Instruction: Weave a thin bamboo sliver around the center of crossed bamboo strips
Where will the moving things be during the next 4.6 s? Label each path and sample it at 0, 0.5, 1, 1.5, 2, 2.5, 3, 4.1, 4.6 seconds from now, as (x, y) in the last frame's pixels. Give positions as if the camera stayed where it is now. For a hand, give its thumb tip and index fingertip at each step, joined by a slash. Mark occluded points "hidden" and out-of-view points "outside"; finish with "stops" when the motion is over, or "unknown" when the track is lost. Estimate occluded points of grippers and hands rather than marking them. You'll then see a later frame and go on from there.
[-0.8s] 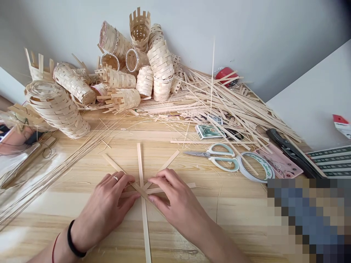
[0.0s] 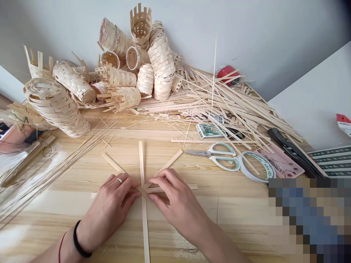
thin bamboo weaving sliver: hidden hidden hidden hidden (162, 182) (160, 178) (167, 181) (160, 187) (157, 192)
left hand: (136, 190)/(138, 189) (138, 190)/(141, 192) (140, 193)/(146, 192) (140, 193)/(145, 197) (141, 195)/(146, 194) (139, 200)/(144, 199) (144, 209)/(146, 198) (131, 201)/(153, 193) (133, 199)/(153, 196)
right hand: (154, 194)/(147, 184) (154, 194)/(148, 184) (153, 195)/(148, 186) (178, 190)/(174, 185) (179, 186)/(177, 184) (180, 175)/(176, 171) (177, 172)/(183, 190) (168, 187)/(170, 189) (161, 200)/(165, 189)

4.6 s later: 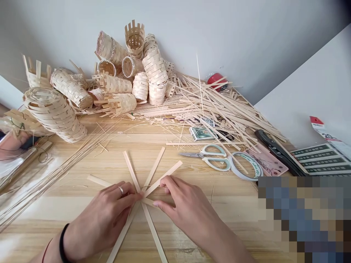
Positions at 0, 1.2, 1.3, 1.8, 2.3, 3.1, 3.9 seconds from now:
thin bamboo weaving sliver: (154, 194) (135, 210) (134, 209) (154, 198) (154, 196) (154, 193) (150, 194)
right hand: (158, 201)/(161, 190) (142, 213)/(149, 181) (142, 213)/(148, 182) (154, 203)/(148, 181) (154, 197)/(150, 183) (154, 196)/(157, 192) (155, 197)/(154, 202)

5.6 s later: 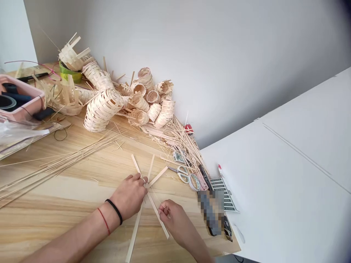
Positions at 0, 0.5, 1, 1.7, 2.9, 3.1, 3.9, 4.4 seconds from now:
thin bamboo weaving sliver: (155, 199) (154, 199) (162, 198) (168, 196) (159, 202) (156, 202) (155, 202) (157, 196)
left hand: (143, 194)/(143, 199) (142, 191)/(144, 198) (144, 192)/(145, 197) (144, 192)/(149, 194) (147, 204)/(152, 190) (148, 204)/(152, 190) (146, 208)/(150, 195) (134, 201)/(149, 199)
right hand: (162, 211)/(160, 217) (163, 218)/(159, 218) (169, 214)/(163, 216) (181, 208)/(169, 204) (160, 212)/(160, 217) (156, 213)/(157, 218) (162, 215)/(158, 217) (165, 204)/(162, 206)

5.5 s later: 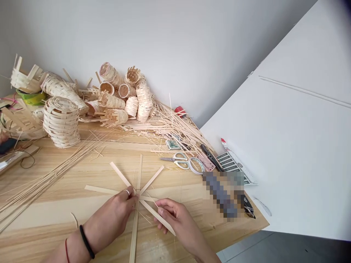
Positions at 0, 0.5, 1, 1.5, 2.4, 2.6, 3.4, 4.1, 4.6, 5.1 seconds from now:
thin bamboo weaving sliver: (147, 217) (146, 212) (148, 216) (149, 216) (148, 203) (147, 203) (143, 209) (138, 213) (138, 213) (138, 210)
left hand: (127, 205)/(139, 207) (134, 203)/(142, 199) (132, 202)/(140, 195) (132, 202)/(139, 198) (130, 204)/(133, 205) (131, 204)/(136, 205) (137, 200)/(145, 206) (136, 200)/(143, 207) (137, 200)/(144, 207) (129, 216)/(144, 208)
right hand: (156, 207)/(153, 207) (163, 205)/(157, 198) (158, 197)/(154, 203) (156, 197)/(151, 203) (148, 203)/(148, 209) (147, 205)/(145, 209) (141, 213)/(138, 211) (148, 215)/(145, 214) (147, 208)/(144, 214) (149, 207)/(143, 212)

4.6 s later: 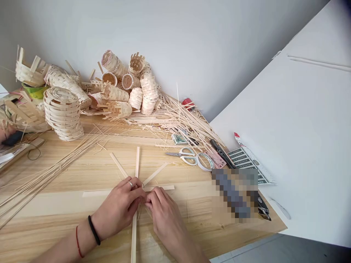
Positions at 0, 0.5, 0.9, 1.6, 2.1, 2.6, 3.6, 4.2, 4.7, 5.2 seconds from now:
star of crossed flat bamboo strips: (136, 191) (136, 191) (136, 191) (136, 191) (135, 189) (132, 183) (139, 183) (140, 186) stops
thin bamboo weaving sliver: (140, 207) (141, 204) (142, 206) (142, 206) (140, 205) (138, 189) (143, 188) (143, 193) (145, 194) (146, 194)
left hand: (139, 194)/(147, 202) (132, 209)/(147, 203) (136, 205)/(147, 203) (139, 200)/(144, 204) (138, 197)/(143, 203) (133, 191)/(140, 196) (144, 193)/(148, 197) (140, 194)/(145, 200) (137, 192)/(141, 201) (134, 194)/(138, 201)
right hand: (151, 202)/(147, 208) (153, 202)/(146, 206) (152, 199)/(149, 206) (150, 201)/(147, 205) (150, 200)/(146, 205) (144, 193)/(140, 195) (144, 197)/(147, 198) (148, 198)/(151, 202) (151, 196)/(156, 205) (152, 195)/(157, 204)

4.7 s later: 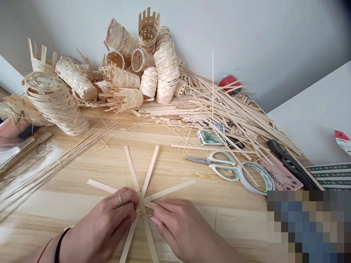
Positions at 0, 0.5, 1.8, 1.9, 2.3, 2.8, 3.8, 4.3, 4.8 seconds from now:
star of crossed flat bamboo strips: (140, 202) (141, 203) (140, 200) (141, 200) (142, 213) (139, 207) stops
thin bamboo weaving sliver: (144, 214) (145, 216) (147, 214) (148, 213) (144, 232) (141, 226) (140, 225) stops
left hand: (132, 211)/(135, 227) (128, 212)/(132, 226) (130, 207)/(132, 217) (130, 207)/(132, 218) (129, 219)/(128, 234) (134, 224)/(146, 204) (126, 212)/(139, 204) (122, 205)/(138, 201) (124, 204)/(139, 206)
right hand: (153, 217)/(159, 232) (154, 218)/(160, 233) (158, 202)/(153, 202) (161, 198)/(152, 198) (156, 214)/(148, 203) (153, 212)/(149, 207) (149, 215)/(149, 209) (152, 207)/(149, 212) (151, 206)/(146, 213)

